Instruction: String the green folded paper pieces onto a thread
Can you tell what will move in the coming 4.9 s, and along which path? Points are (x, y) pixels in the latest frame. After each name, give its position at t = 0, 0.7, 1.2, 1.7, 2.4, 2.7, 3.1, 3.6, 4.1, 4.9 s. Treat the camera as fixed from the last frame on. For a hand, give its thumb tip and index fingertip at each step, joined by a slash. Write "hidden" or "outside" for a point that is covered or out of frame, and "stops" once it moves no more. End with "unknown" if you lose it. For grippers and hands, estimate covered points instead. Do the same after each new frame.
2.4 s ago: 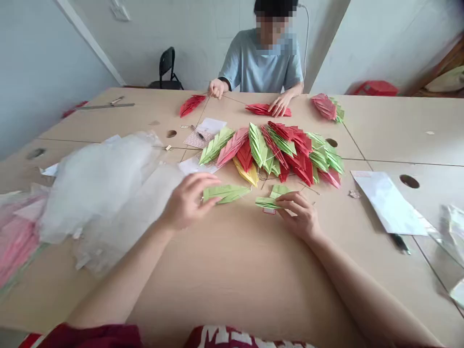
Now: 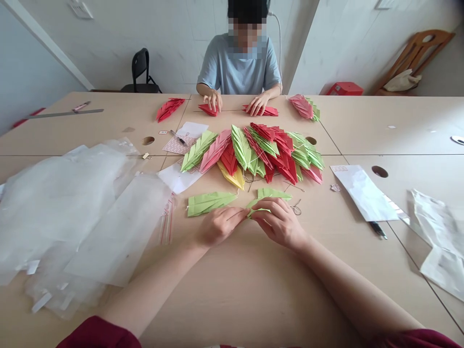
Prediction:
green folded paper leaf bunch: (254, 208) (255, 206) (258, 205) (261, 205) (260, 209) (260, 211) (260, 213) (262, 214) (264, 209) (259, 211)
left hand: (243, 217)/(253, 211) (247, 214)/(253, 214) (248, 213)/(252, 213) (247, 209)/(252, 207) (255, 212)/(258, 208) (254, 213)/(261, 211) (255, 216)/(263, 212) (260, 215)/(257, 218) (256, 212)/(255, 210) (254, 213)/(256, 211)
right hand: (258, 218)/(252, 217) (259, 214)/(253, 214) (270, 205)/(266, 205) (262, 214)/(261, 201) (267, 206)/(264, 209) (260, 213)/(259, 214) (260, 215)/(258, 214) (259, 214)/(260, 216) (264, 210)/(263, 211) (270, 211)/(267, 213)

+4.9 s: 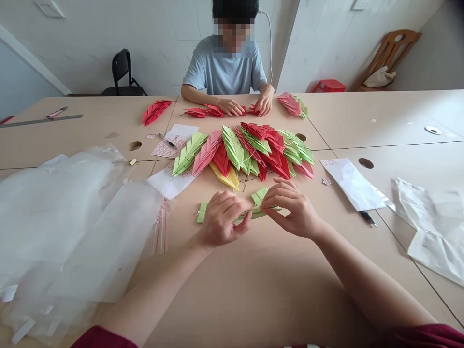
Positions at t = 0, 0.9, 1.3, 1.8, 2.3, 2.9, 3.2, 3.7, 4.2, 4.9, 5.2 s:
green folded paper leaf bunch: (255, 212) (256, 207) (257, 213) (254, 208) (256, 205) (256, 202) (259, 209) (256, 216) (260, 207) (252, 195) (255, 193)
left hand: (249, 214)/(251, 212) (247, 210)/(249, 207) (256, 218)/(256, 218) (251, 212)/(251, 208) (254, 212)/(254, 210) (256, 212)/(242, 222) (262, 216)/(256, 219) (259, 207)/(257, 210) (250, 202)/(247, 204) (255, 208)/(251, 210) (257, 208)/(255, 209)
right hand: (265, 211)/(263, 213) (267, 207)/(264, 207) (262, 215)/(258, 216) (273, 203)/(268, 205) (265, 207)/(266, 207) (269, 202)/(266, 200) (268, 199)/(270, 201) (260, 204)/(264, 209) (273, 190)/(276, 195) (262, 206)/(262, 205) (261, 203)/(264, 207)

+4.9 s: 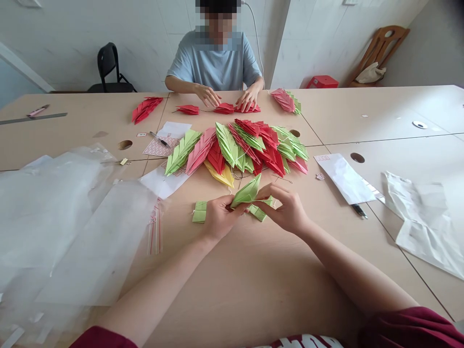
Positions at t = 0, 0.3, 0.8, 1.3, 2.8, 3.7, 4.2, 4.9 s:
left hand: (250, 205)/(247, 207) (252, 205)/(250, 206) (254, 207)/(249, 210) (253, 209)/(249, 212) (247, 205)/(241, 210) (248, 211)/(242, 219) (247, 210)/(243, 220) (240, 200)/(239, 196)
right hand: (257, 202)/(257, 202) (255, 200)/(258, 203) (257, 204)/(258, 196) (264, 191)/(265, 182) (263, 194)/(260, 195) (258, 204)/(257, 207) (257, 205)/(256, 208) (282, 181)/(275, 179)

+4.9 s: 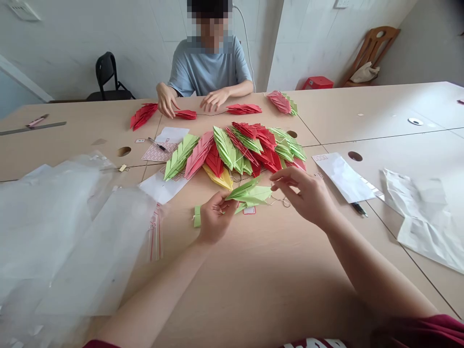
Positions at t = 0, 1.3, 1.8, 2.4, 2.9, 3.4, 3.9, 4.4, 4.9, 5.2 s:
green folded paper leaf bunch: (248, 192) (247, 204) (246, 206) (256, 192) (255, 191) (249, 194) (252, 196) (248, 193) (234, 189) (231, 189)
short green folded paper piece: (254, 210) (254, 210) (254, 210) (254, 210) (254, 210) (254, 210) (254, 210) (254, 210) (244, 212) (242, 210)
left hand: (239, 203)/(238, 199) (226, 196)/(227, 196) (224, 195)/(224, 195) (241, 197)/(238, 191) (246, 208)/(247, 196) (244, 204)/(242, 204) (246, 212)/(249, 210) (236, 204)/(241, 197) (223, 195)/(229, 186) (216, 189)/(220, 184)
right hand: (281, 182)/(274, 181) (271, 200)/(260, 189) (271, 209)/(259, 205) (261, 204)/(261, 206) (264, 188)/(268, 200) (259, 200)/(257, 199) (256, 206)/(254, 206) (267, 196)/(262, 198) (249, 216)/(251, 206) (259, 205)/(259, 208)

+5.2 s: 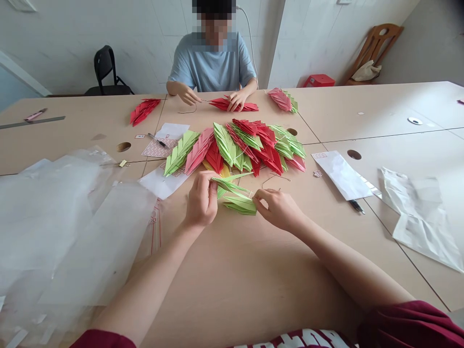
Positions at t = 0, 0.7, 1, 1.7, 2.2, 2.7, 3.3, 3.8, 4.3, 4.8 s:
green folded paper leaf bunch: (231, 185) (249, 189) (249, 193) (248, 183) (250, 183) (249, 187) (241, 182) (250, 192) (242, 182) (250, 191)
short green folded paper piece: (241, 205) (250, 217) stops
left hand: (216, 184)/(220, 180) (242, 200)/(243, 197) (246, 206)/(247, 207) (238, 197)/(236, 195) (245, 200)/(239, 206) (249, 205)/(244, 209) (244, 199)/(241, 196) (252, 206)/(240, 216) (241, 196)/(235, 203) (245, 206)/(246, 207)
right hand: (258, 201)/(258, 204) (260, 194)/(260, 192) (257, 202)/(255, 204) (264, 190)/(262, 193) (257, 195)/(260, 198) (266, 191)/(262, 193) (262, 198)/(249, 193) (259, 194)/(257, 192) (261, 196)/(258, 194) (254, 203)/(259, 211)

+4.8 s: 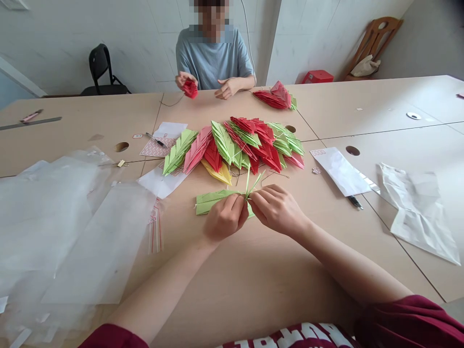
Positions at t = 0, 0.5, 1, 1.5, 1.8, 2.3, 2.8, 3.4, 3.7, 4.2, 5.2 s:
green folded paper leaf bunch: (249, 189) (240, 184) (254, 199) (256, 202) (254, 199) (251, 192) (254, 196) (248, 188) (246, 191) (251, 195) (252, 192)
left hand: (244, 204)/(245, 204) (233, 197)/(232, 204) (243, 209)/(246, 202) (247, 212)/(252, 210) (242, 208)/(249, 204) (241, 202)/(241, 199) (247, 206)/(245, 205) (247, 203)/(244, 202) (247, 203)/(245, 201) (248, 208)/(246, 207) (243, 201)/(242, 199)
right hand: (253, 201)/(258, 209) (277, 179)/(272, 183) (263, 202)/(261, 204) (256, 210)/(253, 210) (271, 198)/(269, 199) (271, 188)/(269, 190) (258, 197)/(257, 193) (259, 191)/(261, 193) (250, 200)/(251, 197) unknown

